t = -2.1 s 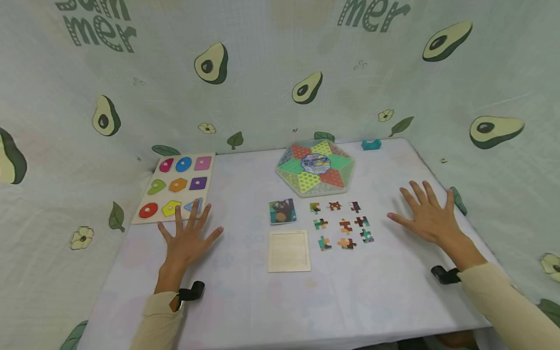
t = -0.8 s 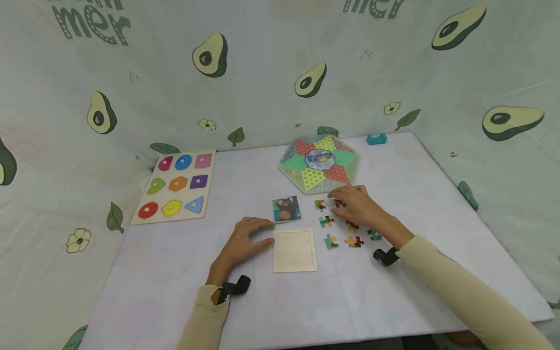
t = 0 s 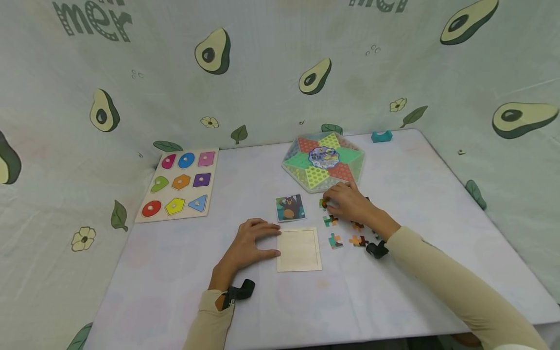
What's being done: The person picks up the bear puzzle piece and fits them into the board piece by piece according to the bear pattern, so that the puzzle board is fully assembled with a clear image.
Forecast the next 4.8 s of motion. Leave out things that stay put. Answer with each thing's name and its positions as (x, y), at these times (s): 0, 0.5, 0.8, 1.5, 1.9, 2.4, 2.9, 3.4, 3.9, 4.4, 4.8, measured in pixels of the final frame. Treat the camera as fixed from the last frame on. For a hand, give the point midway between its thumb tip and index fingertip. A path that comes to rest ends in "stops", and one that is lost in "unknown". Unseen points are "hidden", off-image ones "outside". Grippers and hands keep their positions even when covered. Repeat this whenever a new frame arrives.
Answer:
olive green corner puzzle piece: (324, 203) (321, 204) (313, 218) (300, 234) (297, 237) (293, 238) (290, 239) (289, 238) (285, 237) (284, 237) (284, 232)
right hand: (328, 205) (325, 208) (318, 222) (304, 238) (301, 240) (297, 242) (294, 244) (293, 243) (289, 242) (288, 241) (287, 234)

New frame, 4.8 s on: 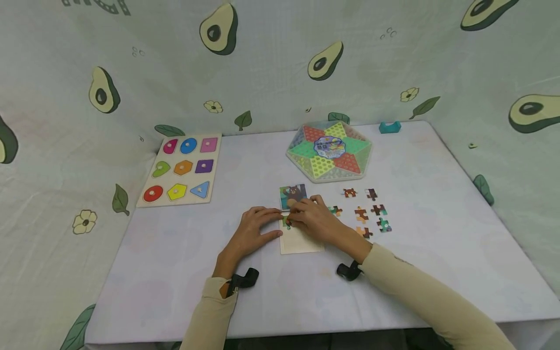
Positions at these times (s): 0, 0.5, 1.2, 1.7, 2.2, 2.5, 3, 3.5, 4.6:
olive green corner puzzle piece: (287, 222) (286, 209) (287, 204) stops
brown bear face puzzle piece: (349, 193) (349, 193) (349, 193) (349, 192) (350, 192) (349, 192) (350, 192) (344, 189) (319, 192)
square wooden puzzle board: (301, 232) (299, 220) (299, 213) stops
bear picture reference card: (293, 196) (292, 189) (290, 183) stops
left hand: (284, 226) (284, 214) (284, 208) stops
right hand: (291, 224) (289, 211) (296, 202) (335, 194) (351, 193) (355, 193) (356, 196) (348, 194) (322, 196)

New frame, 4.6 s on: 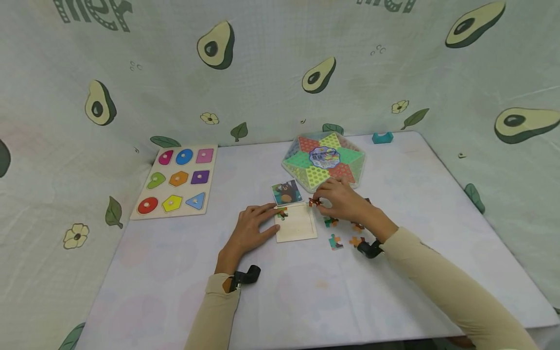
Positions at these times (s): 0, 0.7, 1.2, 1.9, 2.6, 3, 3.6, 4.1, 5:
brown bear face puzzle piece: (315, 202) (300, 207) (295, 209) (291, 211) (290, 211) (294, 211) stops
right hand: (318, 206) (303, 211) (298, 212) (295, 214) (295, 215) (311, 209) (339, 204) (361, 201) (372, 205)

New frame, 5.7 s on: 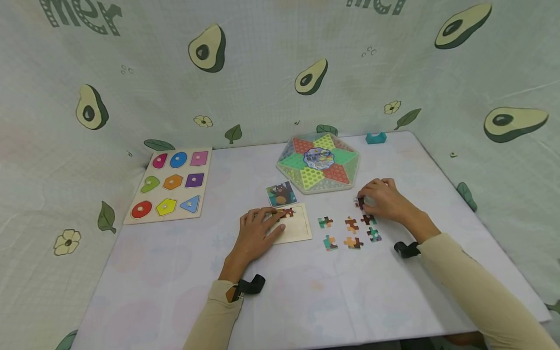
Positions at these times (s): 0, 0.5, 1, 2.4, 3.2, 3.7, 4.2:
dark brown corner puzzle piece: (361, 202) (358, 199) (347, 198) (309, 207) (299, 209) stops
right hand: (366, 203) (363, 201) (351, 200) (311, 209) (301, 212) (299, 216) (306, 212)

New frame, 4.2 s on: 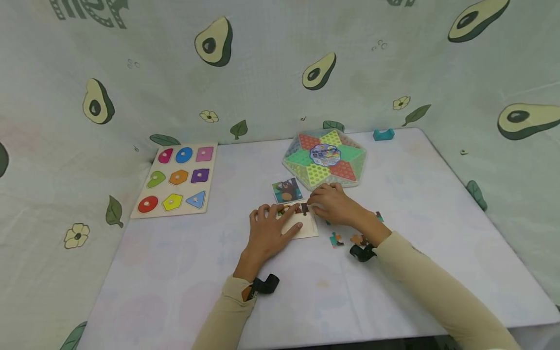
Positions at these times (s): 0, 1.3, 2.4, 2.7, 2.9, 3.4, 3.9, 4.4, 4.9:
green and brown edge puzzle piece: hidden (332, 218) (318, 214) (310, 214) (308, 213) (302, 214) (290, 215) (288, 217) (285, 218)
left hand: (299, 217) (293, 214) (287, 226) stops
right hand: (312, 209) (336, 221) (322, 216) (314, 216) (311, 216) (304, 218) (293, 219) (290, 219) (289, 221)

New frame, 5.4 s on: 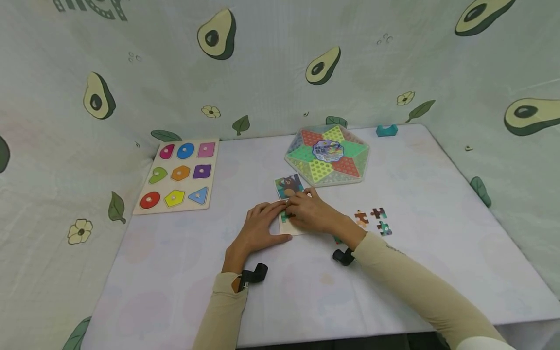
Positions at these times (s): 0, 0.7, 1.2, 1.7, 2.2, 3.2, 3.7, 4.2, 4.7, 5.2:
orange and brown bear belly puzzle piece: (361, 217) (361, 217) (361, 217) (361, 217) (362, 217) (362, 217) (362, 218) (359, 211) (347, 208) (337, 206)
right hand: (289, 219) (293, 221) (289, 221) (295, 219) (339, 212) (369, 221) (368, 220) (365, 215) (352, 211) (341, 209)

